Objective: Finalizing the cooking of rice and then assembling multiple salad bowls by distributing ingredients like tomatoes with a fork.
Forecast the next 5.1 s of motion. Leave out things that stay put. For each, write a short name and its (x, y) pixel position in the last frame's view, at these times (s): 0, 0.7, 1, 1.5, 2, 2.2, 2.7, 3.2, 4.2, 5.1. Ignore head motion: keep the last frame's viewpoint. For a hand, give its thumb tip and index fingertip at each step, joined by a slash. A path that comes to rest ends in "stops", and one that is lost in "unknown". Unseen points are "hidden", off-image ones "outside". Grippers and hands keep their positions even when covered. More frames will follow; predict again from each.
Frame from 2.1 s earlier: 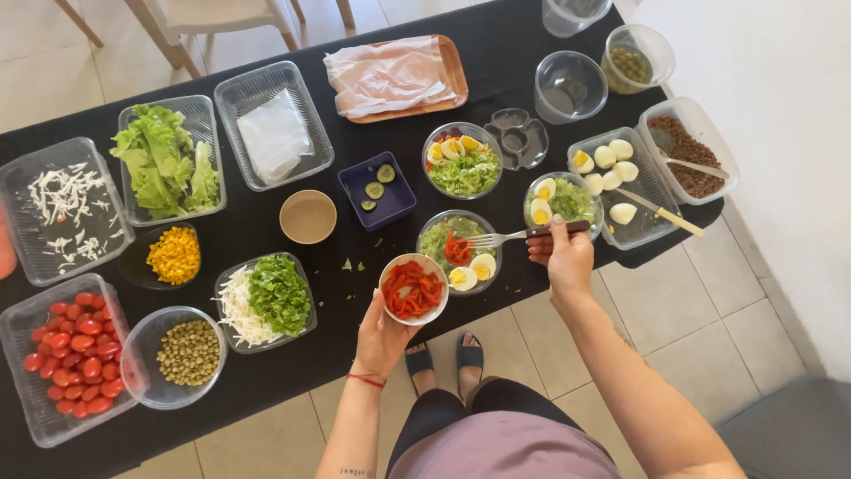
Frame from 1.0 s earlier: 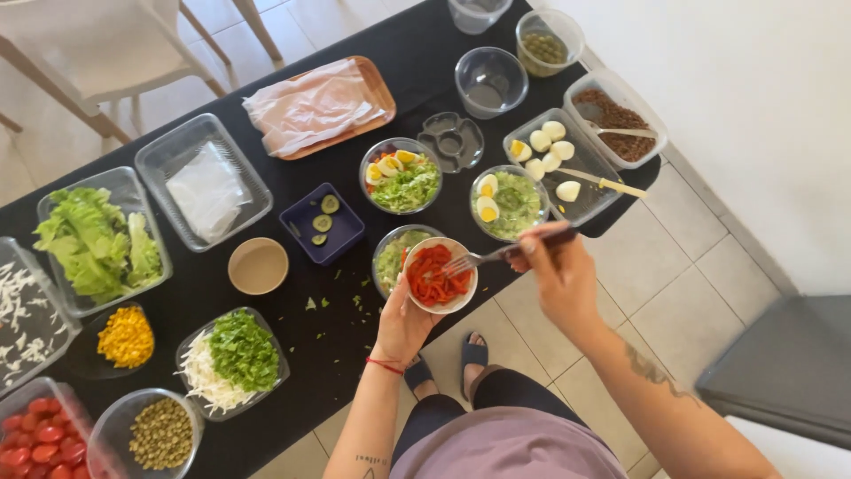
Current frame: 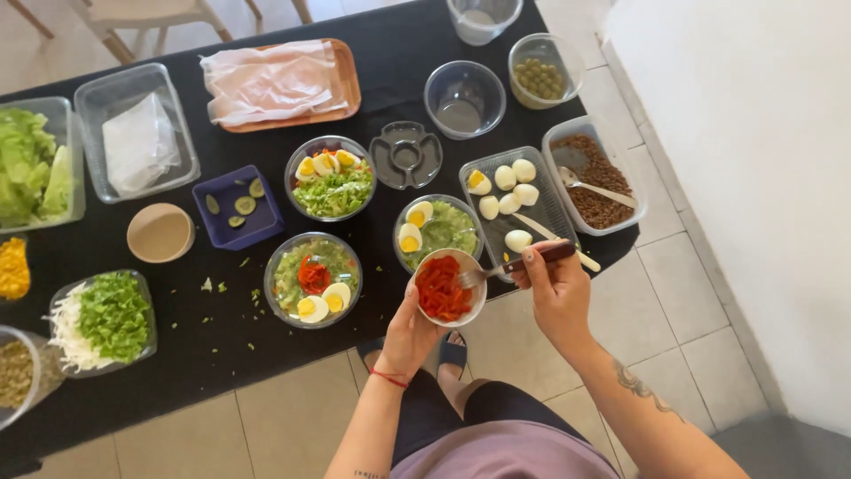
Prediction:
small bowl of red pepper strips: (449, 287) (432, 272) (428, 265) (402, 288) (400, 294) (400, 293) (413, 275) (422, 275) (404, 290) (409, 289)
fork with dark wooden handle: (511, 266) (481, 248) (490, 225) (498, 197) (482, 196) (474, 205) (462, 253) (477, 242) (472, 229) (492, 223)
left hand: (411, 282)/(433, 262) (395, 271)/(416, 251) (390, 265)/(413, 245) (363, 292)/(391, 272) (359, 302)/(386, 279) (359, 301)/(386, 278) (378, 279)/(393, 255) (385, 277)/(399, 253) (367, 294)/(385, 272) (375, 294)/(392, 272)
right hand: (528, 249)/(528, 253) (499, 224)/(492, 236) (515, 197)/(508, 210) (523, 170)/(516, 182) (486, 182)/(493, 186) (473, 199)/(478, 196) (467, 244)/(470, 244) (504, 211)/(497, 224) (474, 234)/(474, 227) (517, 200)/(508, 210)

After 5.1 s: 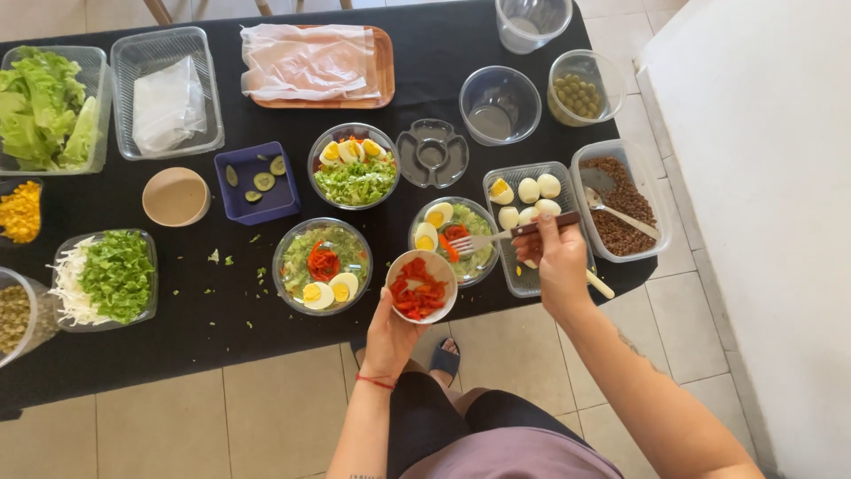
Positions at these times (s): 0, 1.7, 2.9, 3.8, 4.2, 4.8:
small bowl of red pepper strips: (420, 287) (228, 297) (229, 282) stops
fork with dark wooden handle: (513, 233) (256, 317) (227, 284) stops
clear plastic compartment insert: (431, 153) (431, 153) (431, 153) (398, 122) (361, 160) (359, 172)
left hand: (384, 288)/(403, 268) (190, 308)/(200, 307) unknown
right hand: (544, 212)/(533, 221) (271, 340)/(269, 328) (463, 153)/(477, 143) (431, 98)/(431, 93) (378, 153)/(365, 123) (376, 165)/(348, 125)

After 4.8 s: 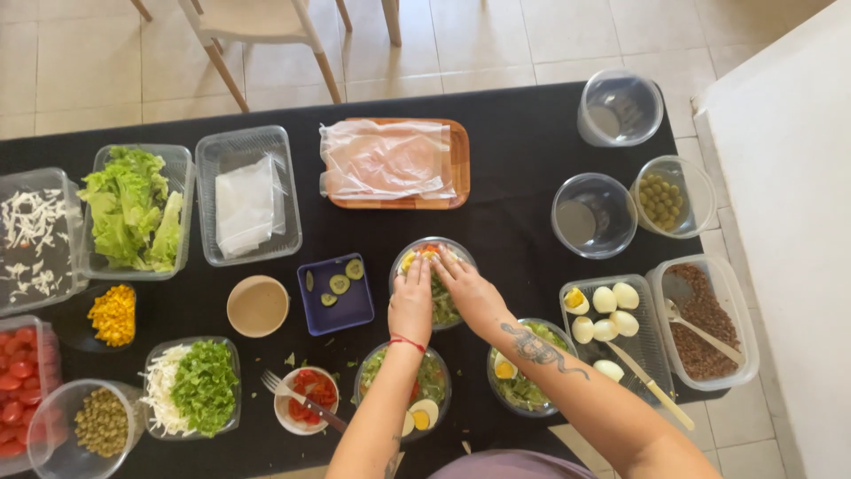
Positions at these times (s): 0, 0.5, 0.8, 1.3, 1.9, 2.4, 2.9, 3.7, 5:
small bowl of red pepper strips: (306, 400) (306, 400) (306, 400) (306, 400) (306, 400) (306, 400) (306, 400) (306, 395) (410, 373)
fork with dark wooden handle: (304, 402) (304, 402) (304, 402) (304, 402) (304, 402) (304, 402) (304, 402) (402, 368) (463, 362)
left hand: (420, 294)/(425, 259) (418, 288)/(426, 257) (409, 319)/(401, 280) (273, 472)/(251, 449) (510, 405)/(519, 367) (343, 439)/(305, 417) (296, 467)/(275, 454) (269, 424)/(283, 384) (365, 382)/(382, 343)
right hand: (459, 292)/(436, 256) (458, 283)/(436, 257) (458, 290)/(434, 260) (438, 320)/(408, 288) (526, 445)/(509, 403) (608, 426)/(610, 404) (353, 457)/(357, 449) (436, 404)/(434, 380) (491, 337)/(482, 350)

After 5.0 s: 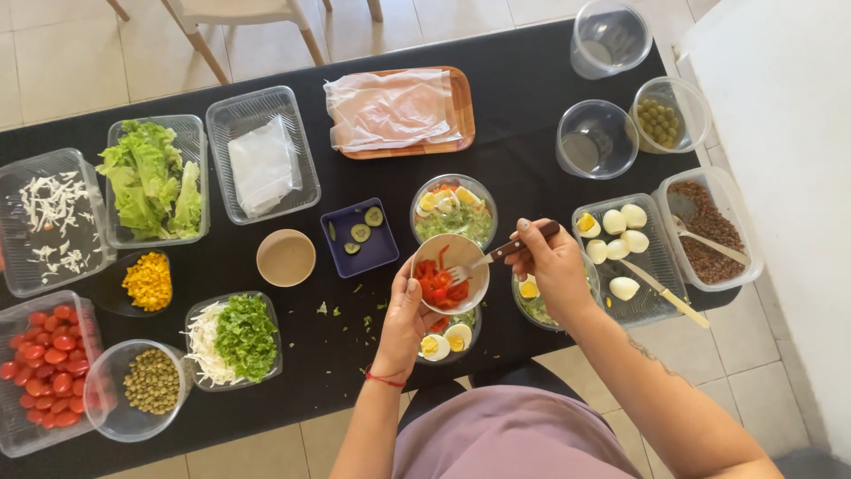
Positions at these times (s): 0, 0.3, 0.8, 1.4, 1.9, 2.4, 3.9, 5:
small bowl of red pepper strips: (449, 274) (445, 259) (403, 260) (385, 268) (397, 265) (423, 242) (394, 227) (419, 220)
fork with dark wooden handle: (499, 253) (505, 237) (494, 201) (511, 194) (475, 195) (464, 228) (460, 191) (472, 195)
left hand: (411, 280)/(418, 255) (410, 260)/(415, 240) (369, 267)/(372, 249) (347, 282)/(354, 261) (359, 276)/(366, 254) (389, 254)/(387, 232) (363, 238)/(363, 223) (381, 227)/(386, 212)
right hand: (524, 222)/(515, 239) (535, 204)/(526, 220) (502, 185)/(507, 193) (545, 174)/(532, 187) (471, 197)/(470, 188) (472, 211)/(476, 217) (459, 191)/(459, 185) (498, 162)/(488, 180)

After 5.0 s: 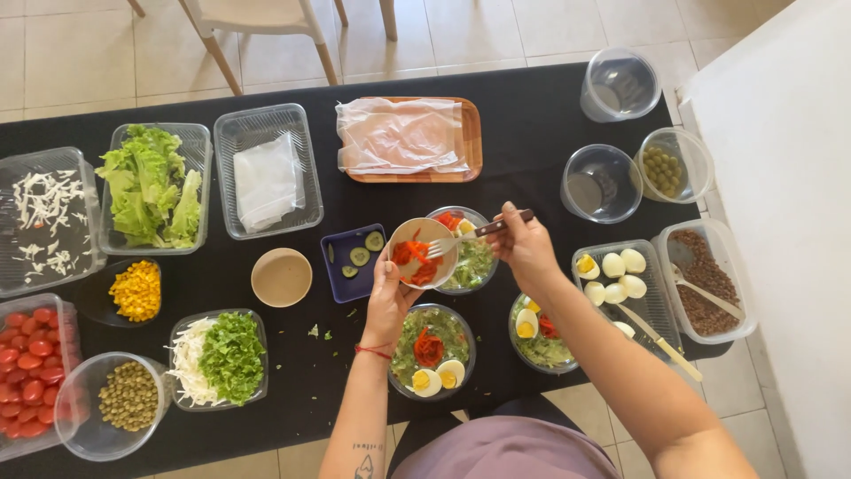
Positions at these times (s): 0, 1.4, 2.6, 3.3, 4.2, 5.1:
small bowl of red pepper strips: (423, 253) (415, 259) (387, 272) (388, 268) (360, 324) (383, 351)
fork with dark wooden handle: (479, 233) (465, 247) (498, 210) (493, 214) (463, 378) (494, 385)
left hand: (385, 260)/(391, 242) (380, 266)/(385, 246) (351, 283)/(355, 262) (351, 282)/(358, 262) (322, 339)/(333, 314) (344, 366)/(354, 333)
right hand: (507, 204)/(496, 220) (471, 236)/(477, 236) (509, 198)/(514, 204) (497, 219)/(500, 216) (469, 394)/(466, 383) (501, 389)/(498, 386)

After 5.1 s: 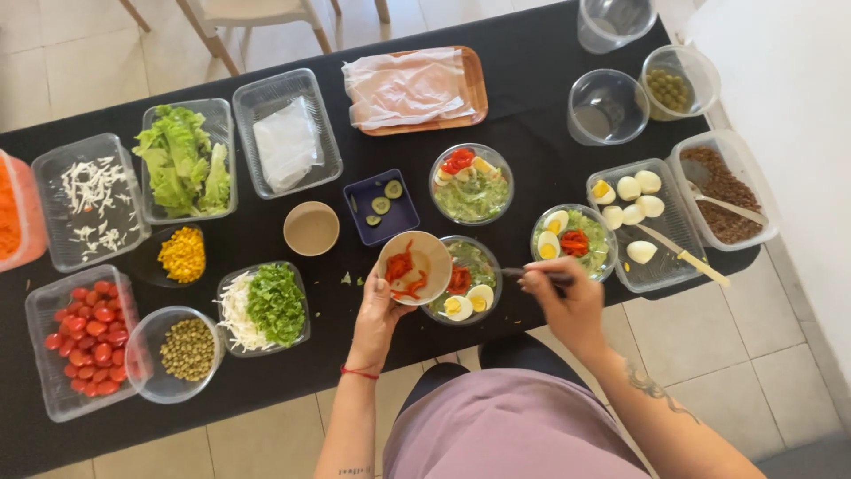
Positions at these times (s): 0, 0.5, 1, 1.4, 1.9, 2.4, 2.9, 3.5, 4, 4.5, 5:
small bowl of red pepper strips: (414, 267) (439, 270) (467, 292) (453, 302) (427, 314) (389, 315) (394, 314) (401, 315) (442, 289) (403, 293) (383, 311)
fork with dark wooden handle: (521, 273) (470, 275) (510, 279) (500, 304) (462, 311) (512, 287) (474, 300) (486, 318) (650, 274) (533, 300) (487, 299)
left hand: (380, 279)/(385, 257) (407, 279)/(411, 257) (435, 308)/(439, 285) (419, 316)/(421, 293) (389, 323)/(399, 297) (355, 328)/(364, 305) (357, 327)/(368, 304) (369, 324)/(380, 301) (413, 299)/(420, 280) (377, 314)/(384, 296) (353, 331)/(365, 307)
right hand: (528, 275)/(525, 273) (486, 268)/(489, 267) (544, 261)/(533, 273) (519, 305)/(520, 297) (498, 292)/(488, 303) (544, 276)/(536, 284) (476, 313)/(475, 302) (486, 338)/(489, 321) (636, 275)/(639, 269) (527, 303)/(528, 294) (486, 311)/(491, 299)

